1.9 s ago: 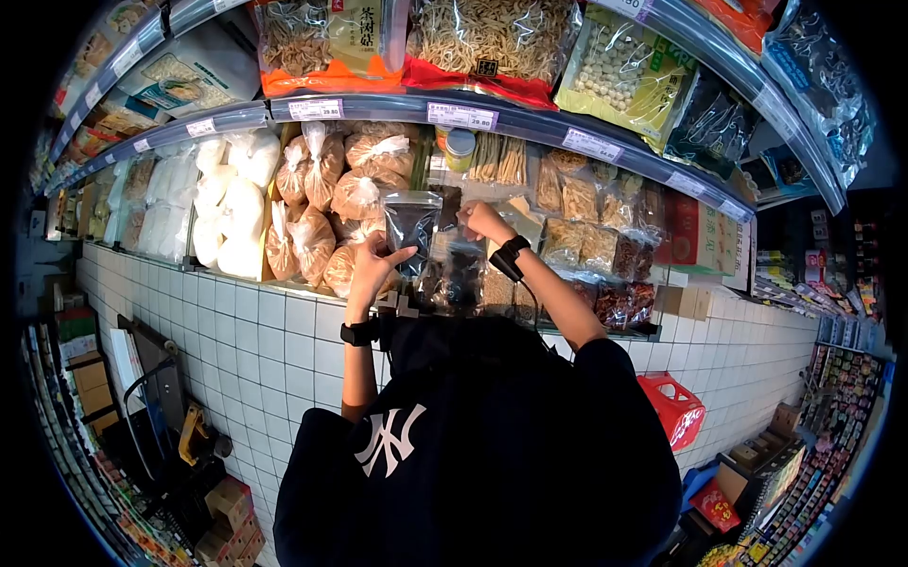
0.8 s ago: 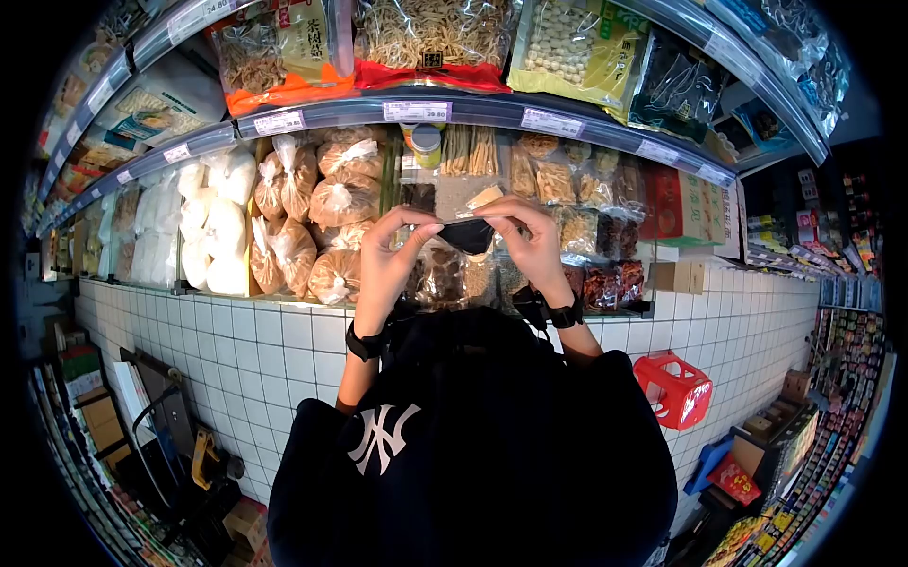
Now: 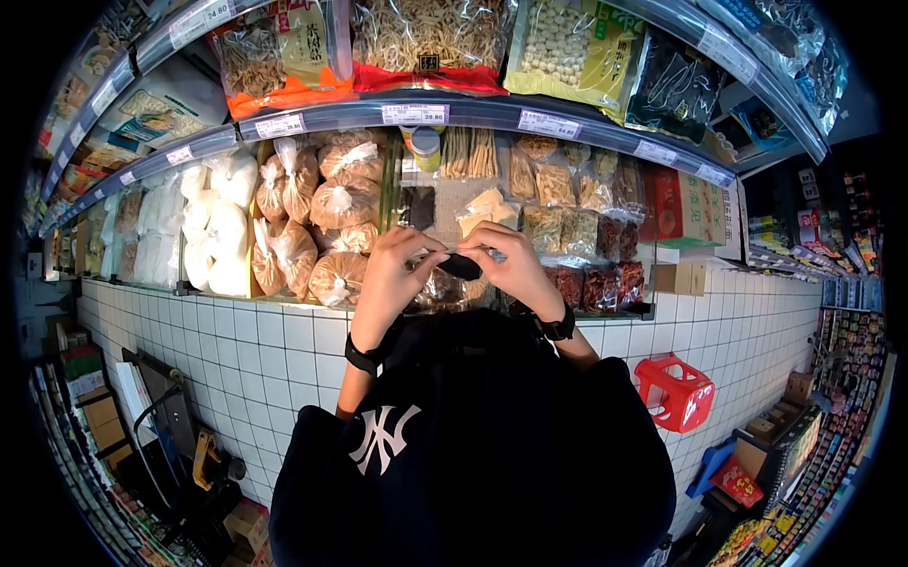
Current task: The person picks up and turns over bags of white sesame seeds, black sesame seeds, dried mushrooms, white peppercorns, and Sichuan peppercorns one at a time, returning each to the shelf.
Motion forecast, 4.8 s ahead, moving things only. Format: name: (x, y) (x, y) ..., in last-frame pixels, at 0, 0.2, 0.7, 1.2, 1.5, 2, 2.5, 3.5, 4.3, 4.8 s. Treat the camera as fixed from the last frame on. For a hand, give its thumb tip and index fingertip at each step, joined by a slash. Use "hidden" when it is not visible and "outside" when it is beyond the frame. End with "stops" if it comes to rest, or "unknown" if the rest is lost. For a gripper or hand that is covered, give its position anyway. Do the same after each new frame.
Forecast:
bag of black sesame seeds: (458, 265) (453, 269) (446, 271) (447, 253) (456, 250) (456, 273) (458, 261) (488, 274) (488, 290) (489, 294)
left hand: (439, 253)/(434, 245) (438, 260)/(434, 253) (440, 268)/(437, 263) (422, 257)/(440, 243) (422, 248)/(444, 234) (437, 245)/(437, 231) (453, 250)/(451, 242) (470, 255)/(459, 243) (454, 255)/(443, 249) (455, 262)/(446, 252)
right hand: (466, 248)/(468, 244) (462, 257)/(462, 250) (456, 264)/(458, 260) (465, 251)/(467, 243) (475, 239)/(480, 231) (472, 245)/(478, 238) (477, 249)/(478, 241) (523, 242)/(524, 240) (540, 262)/(540, 247) (540, 259)/(544, 252)

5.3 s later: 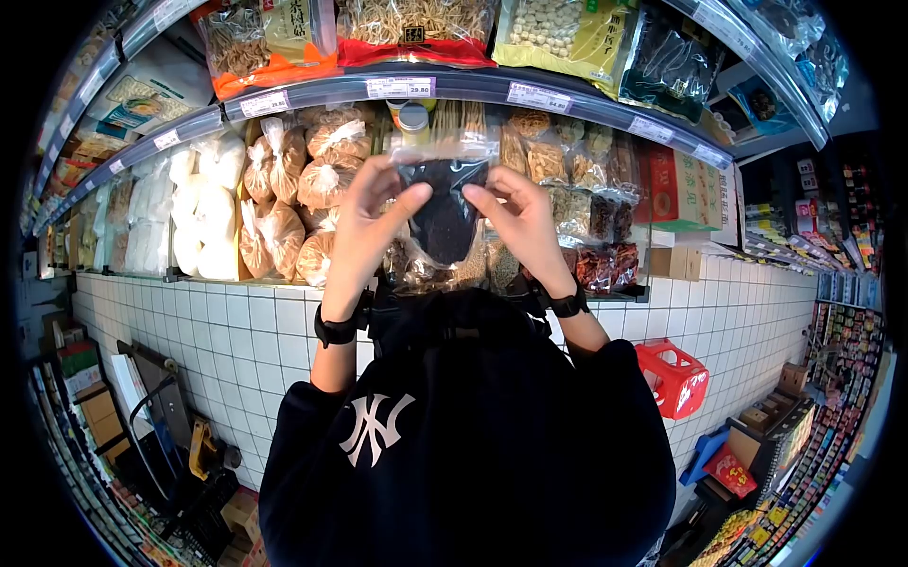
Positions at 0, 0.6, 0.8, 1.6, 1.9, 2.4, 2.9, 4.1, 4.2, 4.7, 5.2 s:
bag of black sesame seeds: (444, 207) (396, 195) (415, 195) (424, 184) (420, 187) (411, 181) stops
bag of white sesame seeds: (466, 207) (468, 212) (470, 211) (469, 205) (456, 188) (452, 186) (453, 186) (468, 184) (469, 183) (470, 186) (465, 192)
bag of white sesame seeds: (484, 180) (484, 180) (484, 180) (484, 180) (484, 180) (485, 186) (491, 190) (494, 187) (495, 187) (494, 194) (494, 194)
left hand: (425, 182)/(415, 163) (396, 196)/(386, 191) (420, 197)/(406, 196) (423, 183)/(400, 160) (418, 189)/(405, 163) (430, 194)/(415, 169) (456, 203)/(454, 173) (465, 207)/(445, 191) (464, 208)/(445, 191) (463, 207)/(444, 168) (461, 209)/(443, 167)
right hand: (467, 192)/(467, 189) (471, 218)/(491, 225) (464, 225)/(488, 234) (478, 212)/(483, 223) (464, 193)/(463, 207) (486, 175)/(495, 175) (499, 188)/(507, 188) (493, 217)/(500, 179) (494, 220)/(495, 181) (505, 192)/(504, 173) (528, 155)/(525, 156)

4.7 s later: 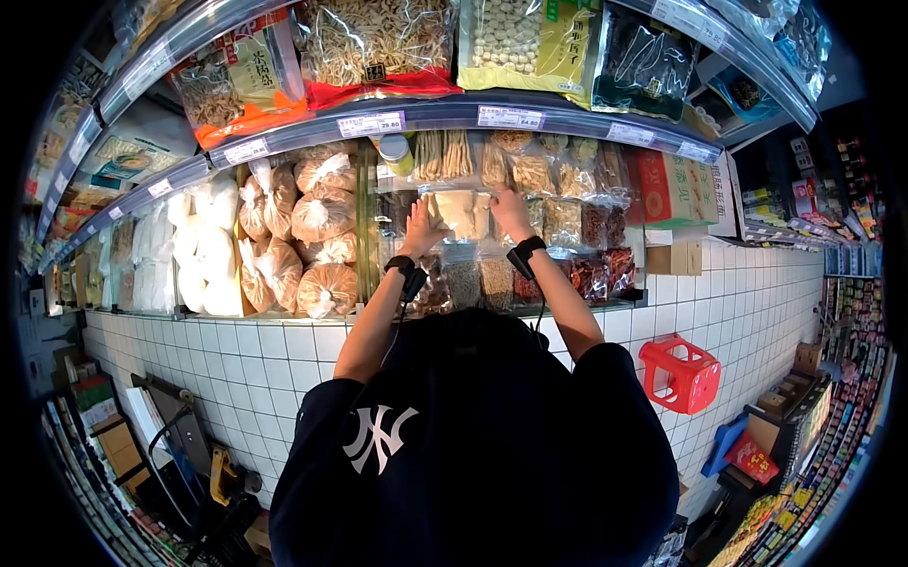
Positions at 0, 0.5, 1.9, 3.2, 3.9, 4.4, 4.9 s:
clear bag of dark dried mushrooms: hidden hidden (396, 283) (430, 324) (441, 335) (441, 328) (443, 335)
left hand: (451, 230)/(429, 193) (450, 232)/(429, 192) (407, 246)/(402, 247) (380, 307)/(371, 299) (413, 319)/(405, 309) (418, 311)/(413, 308) (437, 307)/(419, 251)
right hand: (492, 211)/(490, 192) (511, 171)/(509, 172) (484, 275)/(492, 271) (484, 295)/(478, 286) (474, 312)/(471, 303) (470, 309)/(467, 299) (483, 291)/(485, 281)

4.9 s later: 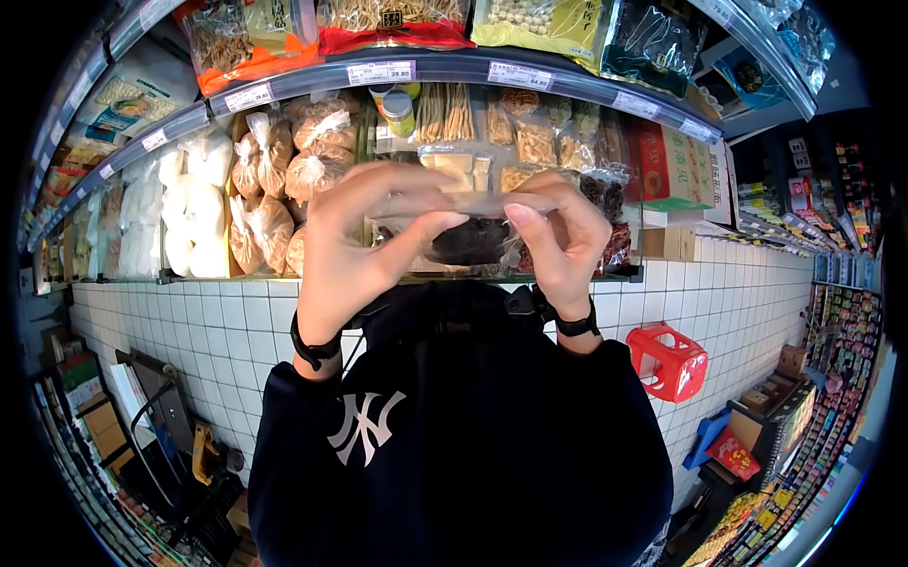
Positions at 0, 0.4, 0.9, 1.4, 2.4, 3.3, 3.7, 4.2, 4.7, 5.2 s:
clear bag of dark dried mushrooms: (468, 237) (476, 211) (451, 200) (462, 197) (435, 241) (431, 244) hidden hidden hidden hidden
clear bag of dark dried mushrooms: hidden hidden hidden hidden (400, 245) (362, 213) (376, 213) (405, 217) (410, 212) (428, 230)
left hand: (457, 217)/(442, 157) (461, 265)/(452, 205) (449, 274)/(431, 221) (420, 253)/(418, 202) (402, 238)/(378, 204) (345, 200)/(344, 203) (324, 184)/(325, 188) (338, 184)/(341, 184) (349, 184)/(352, 183) (378, 183)/(380, 184)
right hand: (504, 208)/(505, 199) (548, 176)/(543, 172) (471, 263)/(478, 202) (477, 237)/(482, 205) (438, 237)/(445, 228) (432, 245)/(434, 231) (423, 245)/(436, 248) (414, 245)/(420, 246) (419, 213)/(421, 213) (461, 176)/(451, 178)

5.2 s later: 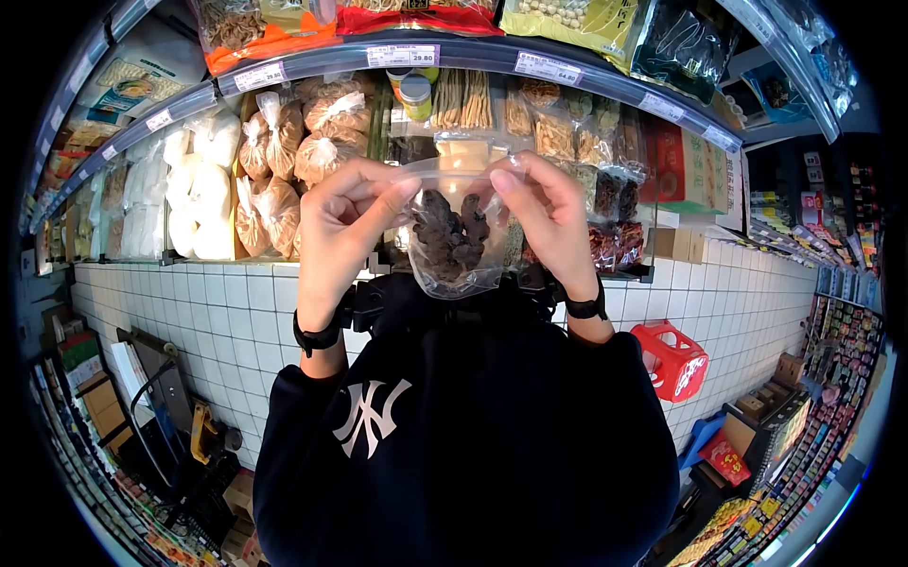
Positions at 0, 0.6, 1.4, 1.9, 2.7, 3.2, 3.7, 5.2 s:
clear bag of dark dried mushrooms: (454, 228) (470, 256) (474, 259) (482, 282) (496, 268) (487, 256) (490, 258) (484, 233)
left hand: (405, 178)/(406, 178) (424, 202)/(429, 199) (444, 216)/(444, 214) (439, 218)/(438, 216) (479, 301)/(453, 286) (465, 291)/(455, 254) (470, 288)/(456, 248) (469, 266)/(447, 204)
right hand: (496, 176)/(483, 176) (511, 184)/(506, 198) (501, 219)/(494, 212) (508, 213)/(502, 215) (555, 211)/(545, 201) (499, 261)/(507, 237) (500, 254)/(509, 239) (491, 291)/(490, 253)

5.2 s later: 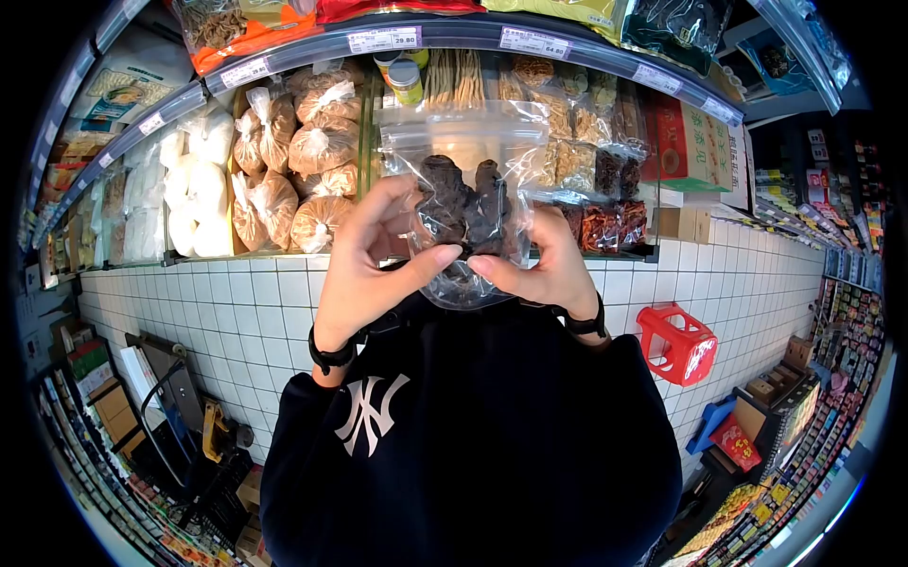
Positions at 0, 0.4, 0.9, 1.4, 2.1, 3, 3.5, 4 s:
clear bag of dark dried mushrooms: (463, 206) (454, 205) (454, 203) (450, 201) (455, 207) (459, 211) (454, 199) (404, 191)
left hand: (446, 240)/(421, 177) (445, 240)/(415, 172) (439, 242)/(412, 172) (436, 243)/(404, 167) (439, 238)/(416, 173) (441, 226)/(425, 180) (448, 212)/(431, 166) (400, 180)/(377, 160)
right hand: (474, 268)/(472, 228) (468, 286)/(469, 227) (464, 290)/(469, 250) (458, 286)/(471, 253) (466, 244)/(476, 226) (473, 225)/(477, 194) (477, 200)/(478, 187) (504, 175)/(506, 172)

